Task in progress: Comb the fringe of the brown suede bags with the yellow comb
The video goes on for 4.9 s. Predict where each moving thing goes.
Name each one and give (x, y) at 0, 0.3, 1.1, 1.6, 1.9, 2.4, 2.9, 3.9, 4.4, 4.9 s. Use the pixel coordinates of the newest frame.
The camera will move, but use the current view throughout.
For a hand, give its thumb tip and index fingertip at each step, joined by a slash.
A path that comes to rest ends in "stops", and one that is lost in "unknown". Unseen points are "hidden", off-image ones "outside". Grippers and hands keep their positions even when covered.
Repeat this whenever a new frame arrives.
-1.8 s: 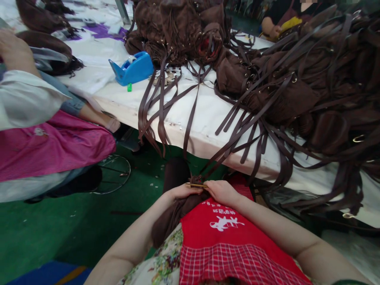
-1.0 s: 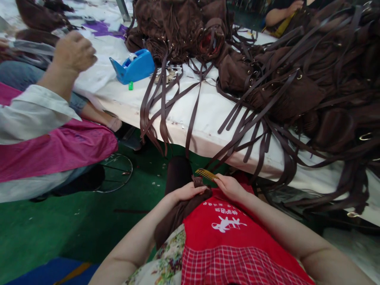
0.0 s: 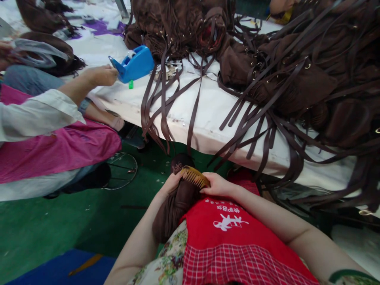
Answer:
yellow comb: (197, 177) (189, 171) (199, 168) (207, 160) (192, 172) (190, 173) (197, 168) (205, 155) (202, 170) (199, 162)
left hand: (186, 170)/(189, 174) (174, 161)/(177, 166) (184, 166)/(183, 173) (178, 165)/(182, 168) (176, 163)/(180, 165) (176, 162)/(179, 165) (178, 166)/(178, 172) (189, 175)/(191, 177) (192, 177)/(193, 174) (195, 180)/(198, 182)
right hand: (201, 193)/(197, 185) (198, 184)/(193, 181) (205, 181)/(203, 181) (209, 174)/(203, 168) (194, 187)/(191, 179) (190, 187)/(193, 185) (199, 183)/(198, 184) (202, 168)/(203, 166) (207, 181)/(206, 183) (203, 175)/(203, 177)

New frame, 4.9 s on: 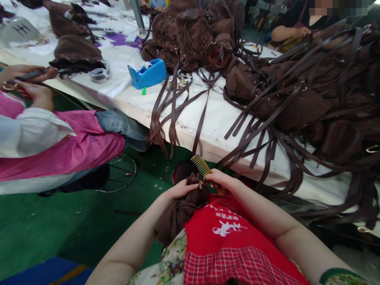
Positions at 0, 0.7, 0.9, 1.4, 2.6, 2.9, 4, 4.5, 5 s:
yellow comb: (203, 168) (199, 161) (198, 163) (195, 182) (207, 181) (217, 184) (209, 181) (215, 179) (221, 173)
brown suede fringed bag: (182, 209) (180, 211) (179, 212) (175, 215) (181, 218) (181, 215) (180, 219) (181, 218) (188, 209)
left hand: (200, 185)/(202, 188) (202, 193)/(206, 187) (205, 189)/(206, 195) (202, 188)/(200, 196) (213, 189)/(206, 199) (213, 189)/(205, 201) (216, 196)/(210, 201) (211, 192)/(208, 198) (213, 194)/(207, 203)
right hand: (207, 181)/(207, 183) (193, 174)/(198, 175) (193, 173)/(198, 172) (203, 186)/(201, 184) (214, 185)/(215, 186) (222, 184)/(223, 187) (221, 183)/(221, 184) (221, 183)/(221, 188) (227, 177)/(227, 180)

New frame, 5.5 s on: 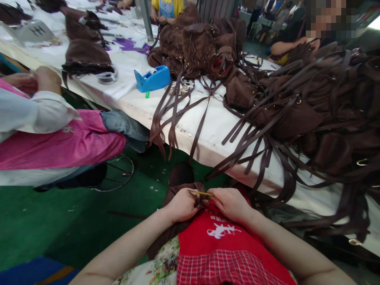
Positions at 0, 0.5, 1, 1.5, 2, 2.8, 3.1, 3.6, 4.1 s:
yellow comb: (202, 193) (213, 174) (231, 168) (211, 163) (184, 173) (191, 200) (189, 219) (204, 194) (199, 166)
brown suede fringed bag: (175, 218) (179, 208) (160, 183) (179, 191) (179, 197) (173, 199) (173, 200) (174, 215) (185, 214)
left hand: (204, 204)/(201, 206) (207, 208)/(208, 209) (138, 142)/(144, 148) (158, 169)/(155, 188) (156, 188)/(150, 203) (152, 210)/(145, 221) (140, 168)/(140, 162) (206, 173)/(205, 191) (209, 200)/(212, 198)
right hand: (212, 198)/(209, 196) (221, 180)/(219, 180) (225, 177)/(227, 171) (205, 174)/(207, 172) (184, 182)/(185, 180) (196, 213)/(197, 209) (197, 217)/(198, 215) (210, 203)/(211, 202) (203, 180)/(201, 177)

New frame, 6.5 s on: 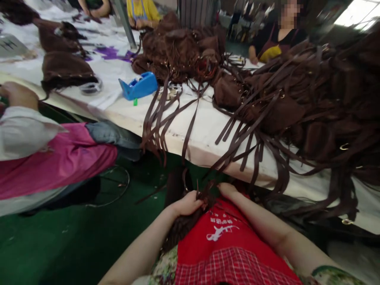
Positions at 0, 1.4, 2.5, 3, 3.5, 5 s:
yellow comb: (216, 186) hidden (201, 179) (200, 182) (214, 172) (200, 183)
brown suede fringed bag: (183, 223) (199, 192) (181, 217) (182, 219) (179, 210) (179, 201)
left hand: (207, 199)/(205, 207) (203, 182)/(207, 183) (199, 189)/(196, 202) (209, 200)/(206, 206) (184, 180)/(186, 185) (179, 167)/(180, 160)
right hand: (212, 188)/(215, 189) (223, 181)/(223, 185) (205, 182)/(208, 183) (205, 183)/(207, 186) (209, 185)/(210, 180) (207, 201)/(203, 202)

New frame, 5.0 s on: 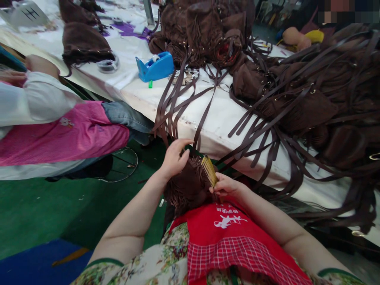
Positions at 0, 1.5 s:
yellow comb: (210, 173) (218, 163)
brown suede fringed bag: (189, 187) (197, 204)
left hand: (191, 154)/(193, 147) (223, 188)/(225, 188)
right hand: (215, 191)/(211, 191) (221, 174)/(218, 173)

